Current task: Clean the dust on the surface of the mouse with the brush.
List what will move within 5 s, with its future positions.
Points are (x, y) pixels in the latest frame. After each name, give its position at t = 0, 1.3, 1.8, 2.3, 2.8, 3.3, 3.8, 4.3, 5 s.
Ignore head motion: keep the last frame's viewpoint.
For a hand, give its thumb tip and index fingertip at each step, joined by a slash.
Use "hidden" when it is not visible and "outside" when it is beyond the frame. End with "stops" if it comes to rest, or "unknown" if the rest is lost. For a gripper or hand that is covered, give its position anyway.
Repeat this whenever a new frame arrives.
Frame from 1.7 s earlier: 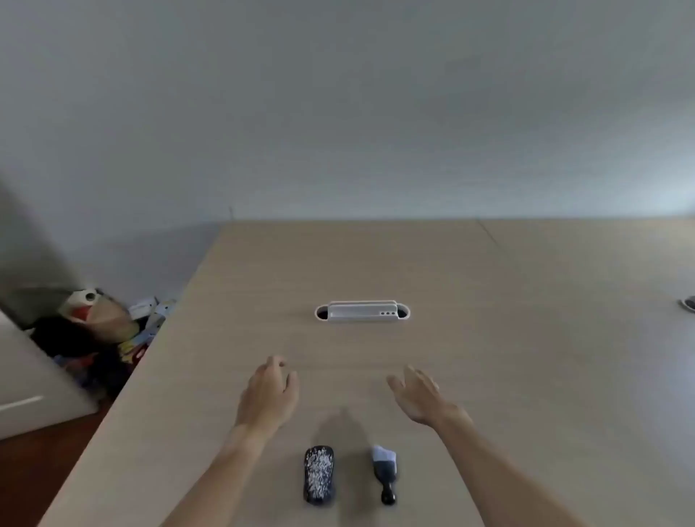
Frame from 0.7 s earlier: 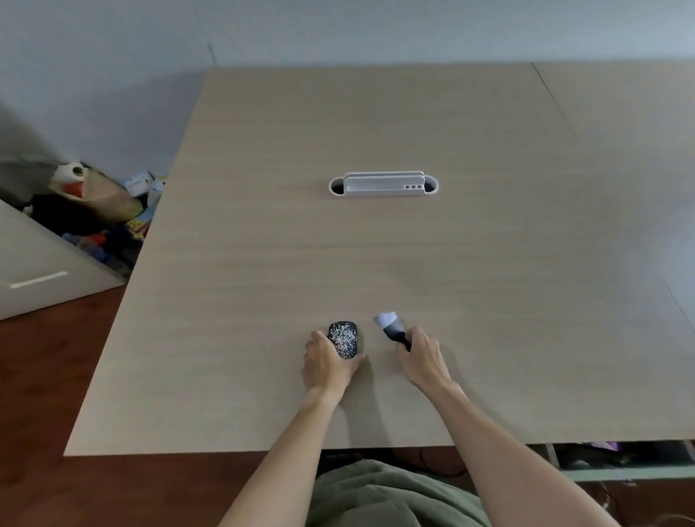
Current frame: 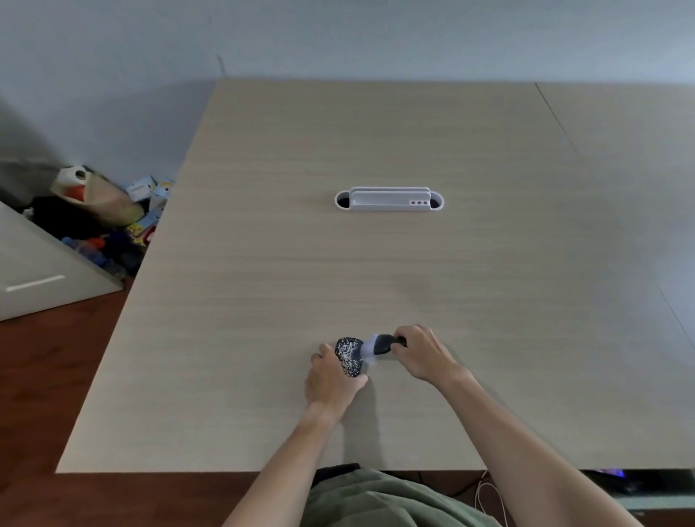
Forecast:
small black brush with white bristles: (383, 344) (386, 344) (377, 340) (376, 344) (369, 353) (387, 347) (382, 342) (374, 348) (367, 350)
left hand: (368, 374)/(334, 356) (366, 379)/(335, 350) (366, 380)/(336, 350) (361, 380)/(338, 350) (357, 381)/(338, 350) (349, 383)/(341, 351) (347, 384)/(341, 352) (344, 384)/(343, 351) (331, 369)/(347, 352)
right hand: (398, 345)/(397, 351) (399, 337)/(388, 339) (392, 329)/(384, 331) (390, 331)/(377, 333) (383, 343)/(370, 343) (399, 341)/(388, 339) (397, 338)/(385, 335) (386, 339)/(374, 340) (379, 345)/(370, 344)

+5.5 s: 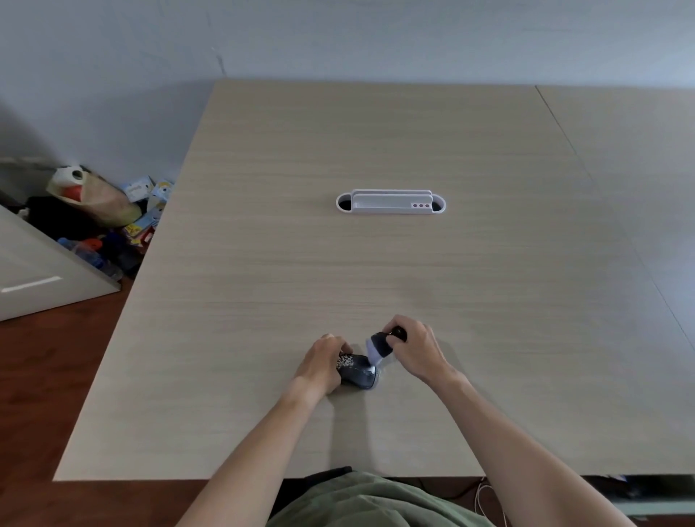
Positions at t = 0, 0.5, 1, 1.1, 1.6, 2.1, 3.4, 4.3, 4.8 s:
small black brush with white bristles: (383, 343) (371, 360) (382, 344) (371, 355) (369, 353) (376, 352) (376, 341) (369, 340) (362, 350)
left hand: (331, 370)/(349, 352) (327, 366)/(351, 355) (374, 401)/(336, 342) (373, 394)/(335, 342) (362, 388)/(334, 327) (362, 389)/(339, 320) (348, 392)/(347, 317) (353, 393)/(348, 319) (368, 380)/(338, 348)
right hand: (395, 342)/(386, 339) (384, 355)/(374, 354) (393, 341)/(387, 339) (383, 350)/(375, 348) (382, 350)/(370, 348) (391, 348)/(382, 346) (390, 338)/(384, 338) (381, 334)/(375, 336) (372, 343)/(366, 343)

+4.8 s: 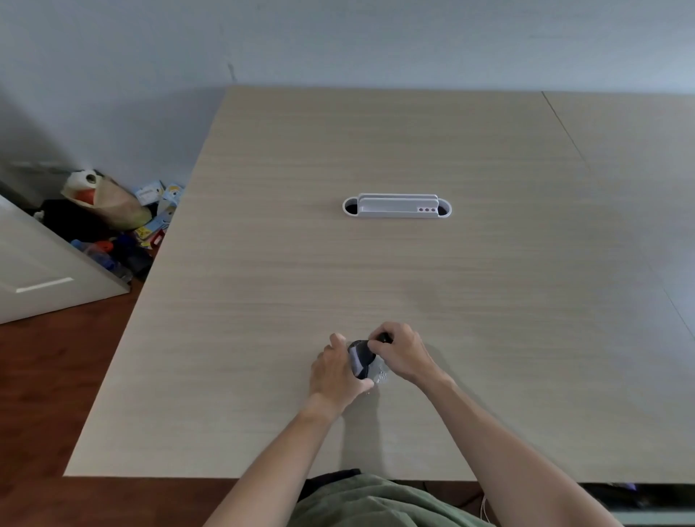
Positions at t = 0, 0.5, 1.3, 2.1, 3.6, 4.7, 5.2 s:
small black brush with white bristles: (367, 351) (367, 343) (376, 349) (385, 336) (387, 344) (388, 343) (372, 355)
left hand: (373, 382)/(344, 349) (372, 386)/(339, 335) (368, 386)/(343, 344) (370, 388)/(344, 343) (348, 382)/(354, 316) (380, 386)/(335, 330) (367, 397)/(342, 324)
right hand: (377, 344)/(371, 345) (378, 335)/(374, 339) (389, 346)/(381, 346) (394, 340)/(391, 338) (395, 346)/(393, 343) (393, 341)/(392, 340) (383, 351)/(378, 348)

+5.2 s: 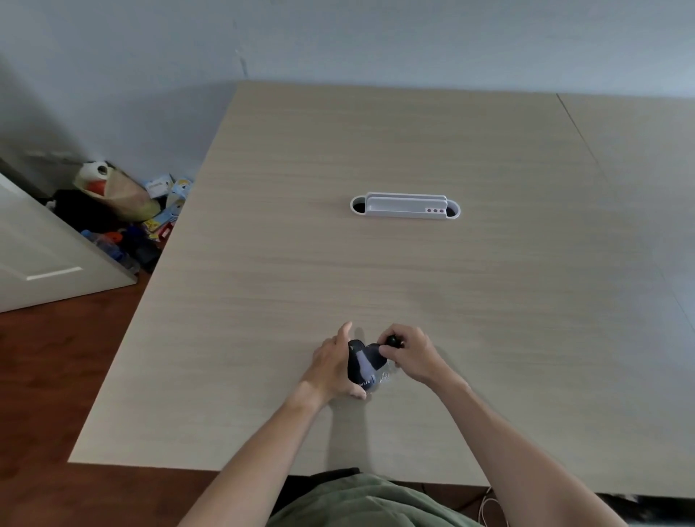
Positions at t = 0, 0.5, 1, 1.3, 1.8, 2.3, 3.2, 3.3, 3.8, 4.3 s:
small black brush with white bristles: (376, 355) (382, 335) (358, 340) (357, 329) (368, 343) (373, 325) (374, 332) (358, 332) (374, 324) (378, 352)
left hand: (369, 397)/(346, 323) (366, 403)/(348, 317) (366, 401)/(336, 315) (367, 399)/(335, 314) (366, 403)/(344, 317) (367, 401)/(340, 319) (381, 400)/(330, 325) (385, 395)/(330, 328) (380, 375)/(332, 342) (370, 409)/(353, 339)
right hand: (386, 352)/(382, 349) (389, 333)/(385, 333) (364, 331)/(361, 334) (361, 322)/(361, 323) (376, 337)/(374, 337) (380, 323)/(379, 325) (382, 333)/(380, 332) (368, 334)/(366, 332) (385, 325)/(381, 325) (387, 345)/(385, 347)

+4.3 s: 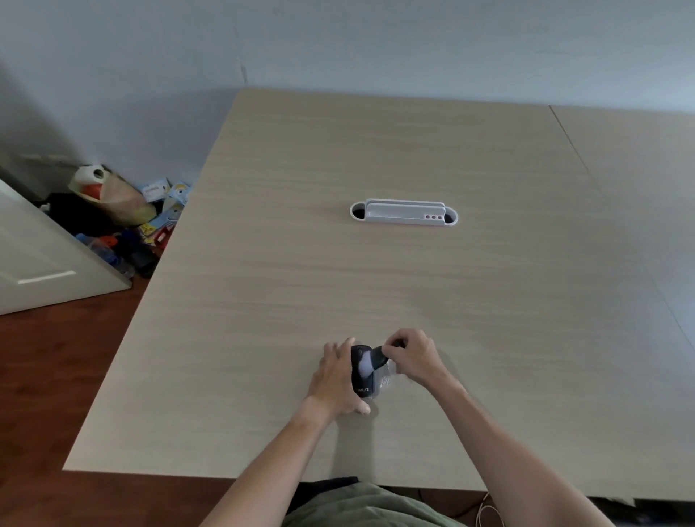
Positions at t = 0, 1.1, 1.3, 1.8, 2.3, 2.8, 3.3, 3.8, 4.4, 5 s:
small black brush with white bristles: (379, 356) (393, 347) (379, 351) (355, 346) (380, 338) (397, 343) (389, 333) (385, 333) (379, 339) (395, 348)
left hand: (371, 414)/(354, 344) (363, 406)/(358, 365) (363, 406)/(357, 359) (368, 408)/(345, 329) (379, 401)/(361, 327) (376, 400)/(365, 335) (374, 386)/(353, 357) (376, 390)/(353, 362) (367, 394)/(355, 376) (369, 392)/(350, 364)
right hand: (388, 350)/(387, 352) (404, 347)/(399, 345) (392, 349)/(385, 348) (361, 338)/(361, 342) (392, 335)/(387, 335) (405, 343)/(402, 341) (398, 332)/(396, 330) (395, 331)/(391, 331) (389, 338)/(385, 337) (402, 349)/(399, 346)

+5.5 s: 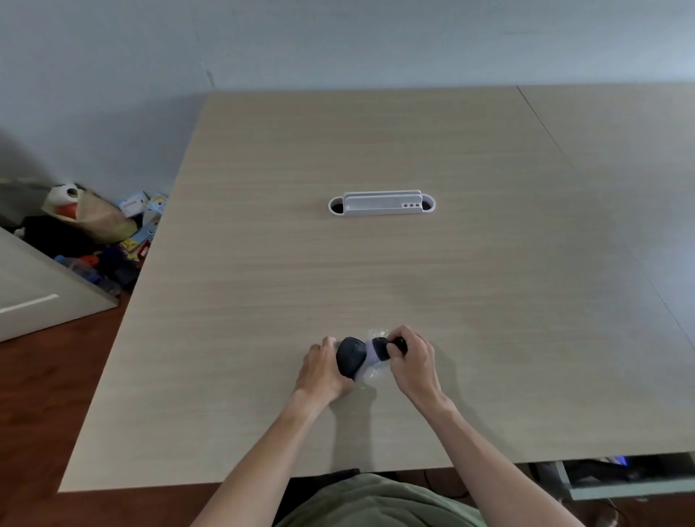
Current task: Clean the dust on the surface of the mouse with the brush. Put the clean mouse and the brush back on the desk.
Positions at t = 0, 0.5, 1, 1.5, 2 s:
small black brush with white bristles: (381, 348) (391, 351) (377, 360) (432, 342) (408, 357)
left hand: (349, 379)/(338, 349) (354, 383)/(354, 343) (357, 378)/(354, 347) (368, 387)/(332, 345) (363, 386)/(342, 366)
right hand: (396, 351)/(391, 347) (400, 352)/(397, 348) (387, 361)/(384, 356) (439, 360)/(432, 338) (409, 391)/(399, 375)

